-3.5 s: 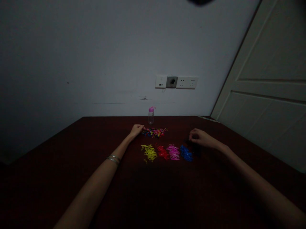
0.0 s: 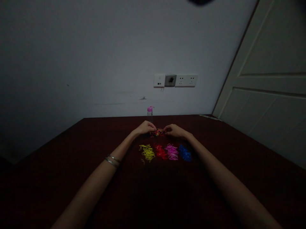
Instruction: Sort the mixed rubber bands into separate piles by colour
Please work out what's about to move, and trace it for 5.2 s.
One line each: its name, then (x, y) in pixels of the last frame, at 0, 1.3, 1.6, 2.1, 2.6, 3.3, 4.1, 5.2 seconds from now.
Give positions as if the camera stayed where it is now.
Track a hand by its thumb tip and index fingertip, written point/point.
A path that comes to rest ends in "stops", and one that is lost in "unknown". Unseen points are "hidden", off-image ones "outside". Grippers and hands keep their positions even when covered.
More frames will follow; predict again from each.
left hand: (155, 130)/(156, 131) (155, 137)/(154, 137) (158, 138)/(154, 138) (156, 136)/(157, 136) (187, 137)/(187, 136) (146, 123)/(147, 123) (141, 124)/(142, 124) (141, 125)/(143, 125)
right hand: (167, 133)/(163, 132) (191, 134)/(189, 134) (191, 135)/(189, 135) (191, 134)/(189, 134) (192, 134)/(189, 134) (190, 133)/(188, 134) (167, 136)/(166, 134) (176, 130)/(174, 130)

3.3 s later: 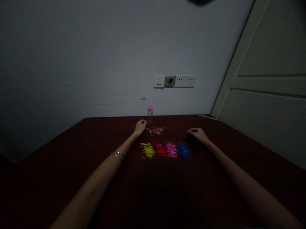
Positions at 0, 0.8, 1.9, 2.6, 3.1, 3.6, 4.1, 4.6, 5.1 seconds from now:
red rubber band: hidden hidden hidden hidden (163, 131) (160, 138) hidden hidden hidden
left hand: (146, 122)/(147, 122) (141, 123)/(142, 124) (141, 124)/(143, 125) (151, 129)/(152, 129) (162, 135)/(162, 134) (159, 137)/(159, 138) (152, 131)/(151, 134) (143, 125)/(143, 131) (144, 126)/(143, 131)
right hand: (189, 132)/(188, 133) (166, 135)/(166, 133) (175, 129)/(173, 129) (188, 131)/(186, 131) (188, 132)/(186, 132) (188, 132)/(186, 132) (188, 132)/(186, 133) (176, 129)/(173, 128) (169, 128)/(164, 128)

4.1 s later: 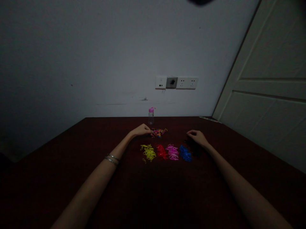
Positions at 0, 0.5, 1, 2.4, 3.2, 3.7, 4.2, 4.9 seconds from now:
blue rubber band: hidden hidden hidden hidden hidden (154, 132) (181, 143) hidden
left hand: (153, 133)/(152, 136) (145, 127)/(144, 132) (145, 127)/(144, 132) (144, 128)/(144, 130) (142, 135)/(143, 136) (153, 132)/(154, 132) (180, 144)/(180, 144) (138, 122)/(139, 127)
right hand: (189, 134)/(187, 134) (178, 131)/(174, 130) (170, 130)/(165, 129) (166, 141)/(161, 138) (187, 132)/(185, 131) stops

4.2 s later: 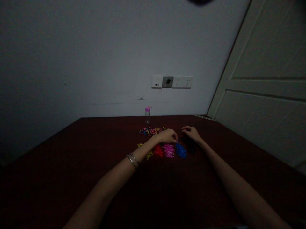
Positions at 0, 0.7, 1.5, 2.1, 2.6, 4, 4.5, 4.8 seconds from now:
left hand: (176, 142)/(176, 142) (134, 121)/(135, 126) (135, 123)/(136, 128) (136, 123)/(136, 129) (136, 124)/(136, 129) (142, 135)/(143, 133) (139, 133)/(140, 132) (139, 132)/(140, 132)
right hand: (183, 131)/(181, 130) (183, 131)/(181, 130) (165, 132)/(161, 130) (162, 131)/(159, 130) (162, 131)/(158, 130) (186, 132)/(184, 130) stops

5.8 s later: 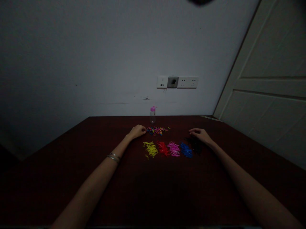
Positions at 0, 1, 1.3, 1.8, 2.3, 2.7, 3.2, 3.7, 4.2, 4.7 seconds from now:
yellow rubber band: hidden hidden hidden hidden hidden hidden hidden hidden (150, 127) (165, 130)
blue rubber band: hidden hidden hidden hidden hidden hidden hidden hidden (151, 129) (167, 133)
red rubber band: hidden (152, 129) (164, 130) (165, 132) (159, 140) hidden hidden hidden hidden hidden
blue rubber band: hidden hidden hidden (166, 132) (179, 136) (181, 139) hidden hidden hidden hidden
left hand: (145, 132)/(146, 132) (150, 129)/(152, 130) (160, 131)/(162, 132) (164, 133)/(166, 134) (157, 140)/(158, 141) (156, 136)/(159, 137) (145, 131)/(146, 130) (144, 132)/(144, 132) (149, 128)/(150, 129) (164, 132)/(165, 133)
right hand: (191, 133)/(189, 132) (192, 131)/(190, 131) (174, 133)/(172, 128) (169, 135)/(167, 130) (181, 137)/(179, 136) (183, 139)/(180, 138) (185, 134)/(183, 133) (185, 134)/(183, 134) (183, 133)/(180, 133) (168, 137)/(166, 132)

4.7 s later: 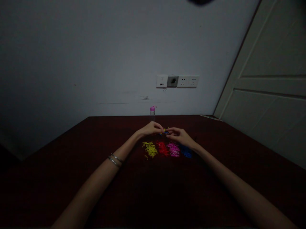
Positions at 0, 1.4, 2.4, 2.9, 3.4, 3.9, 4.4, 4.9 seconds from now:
yellow rubber band: (169, 128) (169, 128) (169, 128) (169, 128) (169, 128) (169, 128) (167, 127) (153, 137)
yellow rubber band: (165, 130) (165, 133) (164, 134) (147, 145) hidden hidden hidden hidden
blue rubber band: (166, 133) (170, 136) (176, 138) (180, 141) (181, 141) hidden hidden hidden
left hand: (164, 132)/(164, 133) (163, 135)/(164, 136) (163, 136)/(163, 137) (145, 149)/(144, 148) (148, 142)/(147, 141) (148, 128)/(145, 132) (146, 128)/(144, 131) (145, 129)/(145, 132)
right hand: (168, 137)/(165, 132) (171, 140)/(169, 137) (177, 139)/(176, 138) (182, 140)/(180, 140) (182, 140)/(180, 139) (175, 130)/(172, 128) (169, 128)/(167, 127) (156, 138)/(151, 136)

